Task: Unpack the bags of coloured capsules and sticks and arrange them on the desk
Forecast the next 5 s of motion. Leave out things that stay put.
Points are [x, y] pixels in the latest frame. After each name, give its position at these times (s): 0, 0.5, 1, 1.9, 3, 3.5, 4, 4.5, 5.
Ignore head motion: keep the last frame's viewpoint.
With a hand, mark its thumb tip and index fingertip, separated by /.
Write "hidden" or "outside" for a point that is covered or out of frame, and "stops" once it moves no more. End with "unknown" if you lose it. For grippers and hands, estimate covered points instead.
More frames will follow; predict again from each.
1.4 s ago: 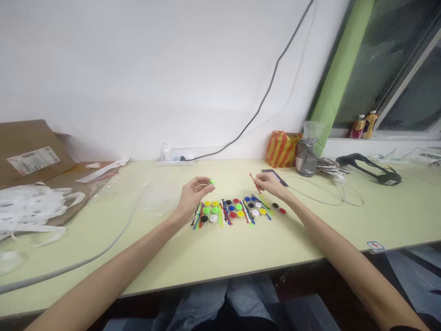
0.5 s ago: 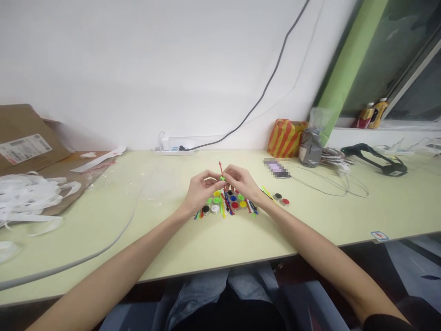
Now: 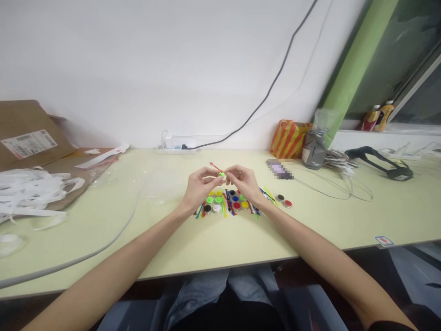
red plastic stick: [217, 168] [218, 171] [220, 177] [237, 157] [272, 193] stops
green plastic stick: [270, 194] [270, 194] [270, 194] hidden hidden hidden [272, 174] [254, 167] [226, 178]
right hand: [225, 174]/[225, 175] [226, 175]/[223, 176] [223, 180]/[223, 181] [240, 163]/[240, 166] [273, 195]/[270, 194] [269, 193]/[267, 194] [264, 177]/[264, 179] [250, 163]/[254, 166] [223, 179]/[228, 179]

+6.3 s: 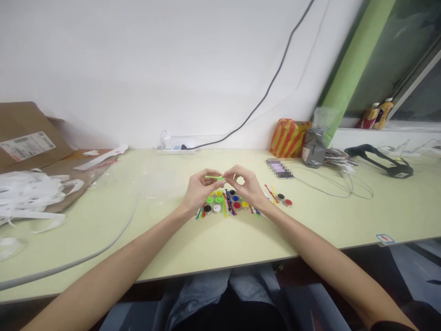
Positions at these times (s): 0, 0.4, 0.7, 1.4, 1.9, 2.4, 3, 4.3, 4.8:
green round capsule: [219, 178] [221, 178] [221, 179] [224, 180] [220, 179] [245, 170] [235, 171] stops
green plastic stick: [215, 177] [215, 177] [217, 178] [219, 179] [216, 178] [243, 170] [233, 171] stops
black round capsule: [280, 196] [280, 196] [280, 196] [280, 196] [280, 196] hidden hidden [235, 186] hidden
left hand: [227, 183]/[222, 177] [226, 181]/[221, 178] [227, 182]/[224, 179] [229, 184]/[225, 174] [224, 183]/[220, 170] [217, 183]/[221, 165] [220, 189]/[227, 193] [232, 192]/[232, 187] [218, 185]/[227, 181]
right hand: [225, 179]/[224, 180] [224, 187]/[222, 180] [227, 184]/[225, 181] [225, 182]/[226, 182] [225, 180]/[220, 178] [244, 169]/[243, 170] [243, 168]/[240, 167] [232, 191]/[234, 190] [222, 205]/[224, 201]

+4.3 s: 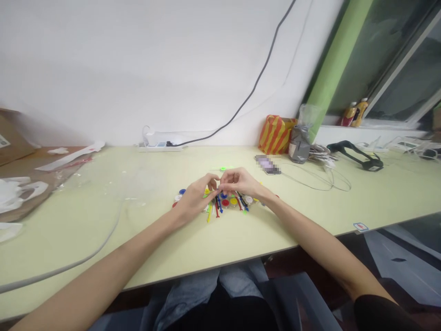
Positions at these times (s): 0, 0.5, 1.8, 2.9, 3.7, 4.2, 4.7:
black round capsule: [222, 184] hidden [210, 184] [211, 184] [212, 182] [210, 177] [209, 174]
black plastic stick: hidden hidden [244, 182] [245, 182] [244, 179] [202, 161] [203, 172]
left hand: [220, 190]/[220, 185] [205, 184]/[215, 180] [215, 187]/[215, 186] [214, 188]/[215, 187] [213, 186]/[216, 181] [212, 185]/[214, 177] [213, 179]/[213, 176]
right hand: [219, 189]/[222, 189] [210, 205]/[212, 199] [259, 190]/[264, 188] [250, 183]/[249, 182] [246, 178]/[244, 180] [210, 169]/[211, 172] [214, 173]/[213, 175]

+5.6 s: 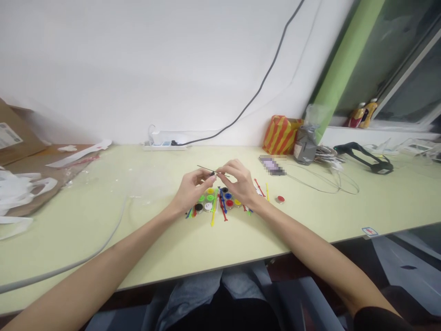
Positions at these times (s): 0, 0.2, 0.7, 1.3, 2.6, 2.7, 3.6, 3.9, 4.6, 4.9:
black round capsule: [212, 173] [212, 173] [214, 177] [210, 177] [229, 175] stops
black plastic stick: [208, 170] [209, 169] [211, 175] [211, 176] [227, 174] [226, 174] [228, 171] stops
left hand: [217, 179]/[215, 179] [217, 177]/[215, 179] [220, 181]/[219, 183] [220, 181]/[218, 181] [207, 181]/[214, 171] [207, 181]/[214, 171] [209, 183]/[214, 189] [210, 185]/[213, 191] [209, 187]/[213, 193] [209, 187]/[211, 195]
right hand: [219, 173]/[216, 176] [218, 174]/[213, 174] [217, 179]/[216, 180] [218, 179]/[214, 179] [230, 175]/[230, 177] [231, 174]/[229, 177] [265, 162]/[264, 163] [268, 164]/[267, 166] [263, 183]/[263, 183] [267, 187]/[267, 186]

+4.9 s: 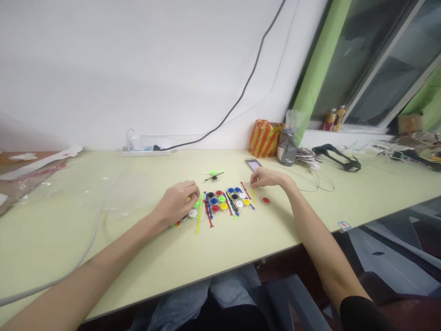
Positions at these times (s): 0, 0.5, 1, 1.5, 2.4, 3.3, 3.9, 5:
red plastic stick: [246, 190] [246, 190] [246, 190] [246, 190] [246, 190] [240, 184] [199, 176] [201, 190]
red round capsule: [266, 200] [266, 197] [218, 189] [207, 190] [186, 193] [199, 186] [202, 190] [205, 194]
left hand: [194, 194]/[196, 202] [195, 194]/[198, 202] [213, 201]/[212, 194] [196, 193]/[192, 199] [189, 195]/[184, 195] [201, 192]/[203, 188] [205, 196]/[201, 191] [205, 197]/[206, 197]
right hand: [253, 190]/[253, 189] [265, 201]/[266, 194] [217, 199]/[218, 194] [217, 194]/[218, 192] [267, 154]/[268, 153] [243, 187]/[245, 187] [200, 183]/[207, 181] [204, 188]/[210, 197]

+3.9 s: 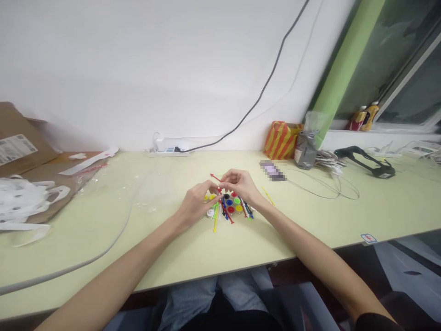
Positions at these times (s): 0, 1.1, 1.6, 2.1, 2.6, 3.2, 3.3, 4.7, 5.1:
red plastic stick: [218, 179] [219, 192] [218, 192] [220, 195] [220, 196] [238, 168] [244, 175] [241, 178] [241, 178]
red round capsule: [219, 191] [222, 195] [221, 197] [222, 198] [222, 199] [241, 171] [245, 177] [240, 180] [240, 180]
left hand: [222, 197]/[218, 192] [221, 198]/[222, 198] [222, 200]/[220, 200] [221, 198]/[218, 195] [221, 200]/[215, 203] [214, 190]/[216, 186] [213, 189]/[217, 183] [206, 190]/[210, 192] [208, 192]/[212, 195]
right hand: [218, 185]/[223, 183] [221, 190]/[226, 198] [221, 192]/[225, 194] [223, 194]/[225, 186] [221, 190]/[223, 189] [244, 169]/[245, 170] [249, 174]/[249, 171] [257, 185]/[254, 184] [263, 191]/[266, 189]

